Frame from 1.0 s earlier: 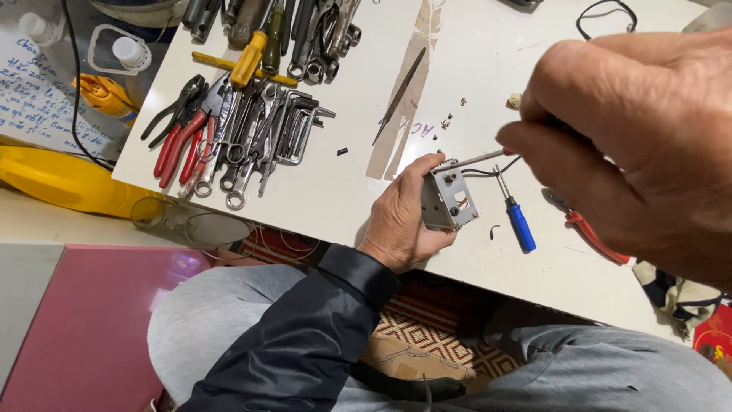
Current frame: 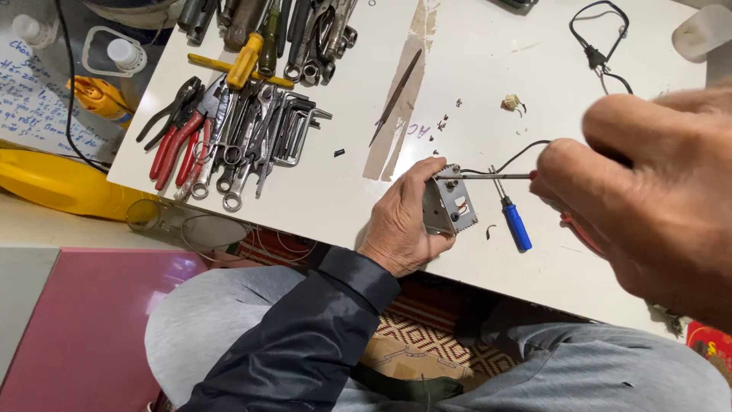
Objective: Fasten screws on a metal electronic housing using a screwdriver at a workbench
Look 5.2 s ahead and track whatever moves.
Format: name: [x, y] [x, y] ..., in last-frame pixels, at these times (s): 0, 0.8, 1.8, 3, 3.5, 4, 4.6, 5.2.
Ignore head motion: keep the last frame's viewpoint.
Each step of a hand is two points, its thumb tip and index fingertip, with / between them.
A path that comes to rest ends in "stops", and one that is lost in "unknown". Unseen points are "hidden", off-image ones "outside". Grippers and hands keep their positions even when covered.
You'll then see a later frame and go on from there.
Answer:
long screwdriver with red and black handle: [535, 176] [562, 221] [590, 252] [591, 240] [594, 229] [587, 237] [587, 230] [628, 224]
grey metal electronic housing: [448, 201] [452, 208] [460, 216] stops
left hand: [450, 231]/[439, 163] [452, 233]/[444, 170] [455, 233]/[461, 183] [455, 230]/[459, 182] [453, 232]/[458, 181] [454, 229]/[457, 179] [446, 233]/[461, 184] [460, 227]/[461, 177]
right hand: [534, 175]/[567, 176] [585, 252]/[617, 259] [596, 259]/[616, 289] [592, 245]/[603, 252] [593, 236]/[611, 245] [596, 246]/[596, 252] [616, 253]/[614, 243] [641, 245]/[643, 228]

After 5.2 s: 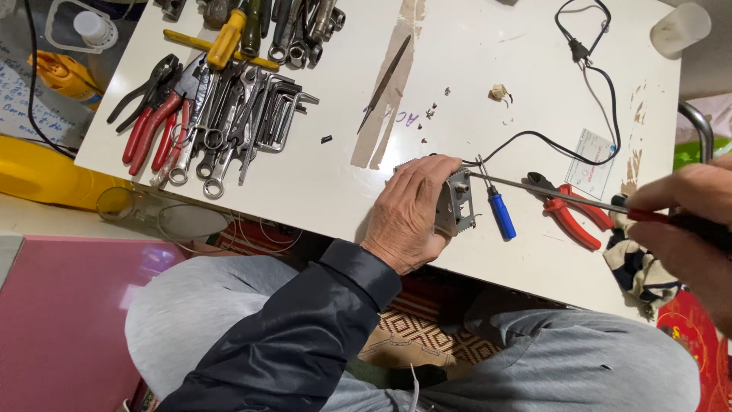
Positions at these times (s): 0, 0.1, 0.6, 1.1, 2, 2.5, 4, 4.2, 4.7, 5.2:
long screwdriver with red and black handle: [618, 209] [624, 212] [613, 214] [608, 224] [614, 211] [612, 212] [611, 170] [609, 170] [601, 168] [601, 171]
right hand: [630, 229]/[631, 213] [637, 231]/[640, 213] [618, 227]/[617, 218] [633, 234]/[606, 234] [632, 235]/[649, 226] [605, 255]/[641, 217] [672, 186]/[671, 139] [663, 157]/[662, 110] [655, 182]/[645, 133] unknown

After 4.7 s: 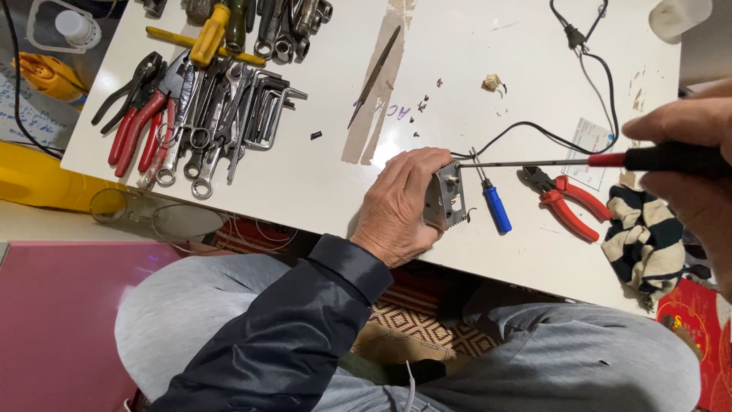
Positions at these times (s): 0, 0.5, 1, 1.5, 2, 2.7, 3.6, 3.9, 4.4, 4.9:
long screwdriver with red and black handle: [596, 160] [596, 164] [596, 168] [593, 156] [584, 152] [603, 158] [599, 176] [590, 184] [586, 190] [580, 194]

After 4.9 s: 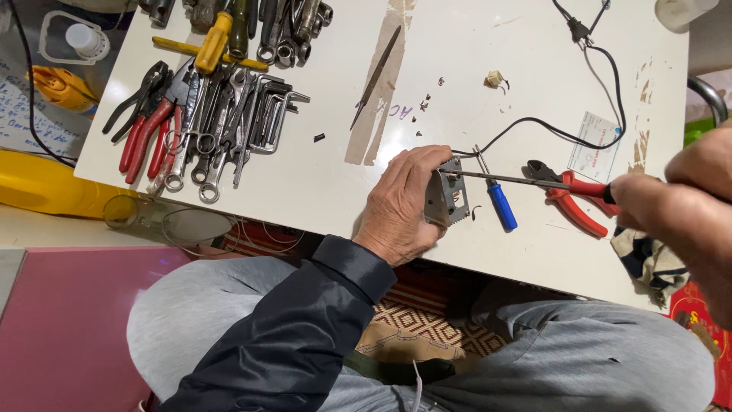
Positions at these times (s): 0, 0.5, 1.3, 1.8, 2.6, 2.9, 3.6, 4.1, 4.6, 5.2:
long screwdriver with red and black handle: [580, 188] [581, 192] [571, 175] [576, 184] [574, 201] [578, 193] [564, 201] [568, 189] [576, 198] [565, 234]
right hand: [626, 210]/[615, 180] [613, 216]/[642, 209] [572, 184]/[595, 182] [572, 178]/[613, 191] [581, 211]/[609, 217] [571, 194]/[606, 203] [576, 210]/[591, 219] [596, 191]/[593, 196] [603, 213]/[604, 195] [592, 273]/[584, 243]

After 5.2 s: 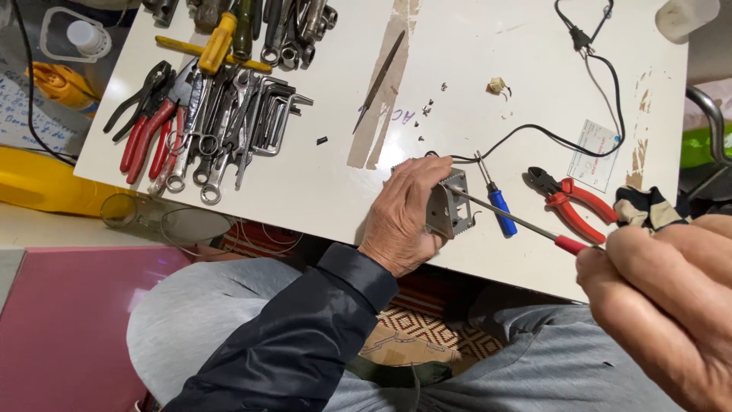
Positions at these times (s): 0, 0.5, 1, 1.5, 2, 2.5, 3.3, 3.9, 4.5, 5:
long screwdriver with red and black handle: [567, 244] [571, 242] [612, 222] [609, 227] [598, 230] [599, 214] [619, 190] [608, 205] [603, 212] [612, 207]
left hand: [452, 219]/[446, 169] [442, 218]/[446, 167] [434, 225]/[447, 169] stops
right hand: [594, 284]/[587, 253] [581, 267]/[583, 246] [637, 247]/[628, 216] [636, 253]/[629, 224] [625, 263]/[617, 237] [663, 252]/[610, 219] [657, 199]/[652, 177] [640, 228]/[630, 199] [682, 230]/[623, 212] [646, 227]/[627, 199]

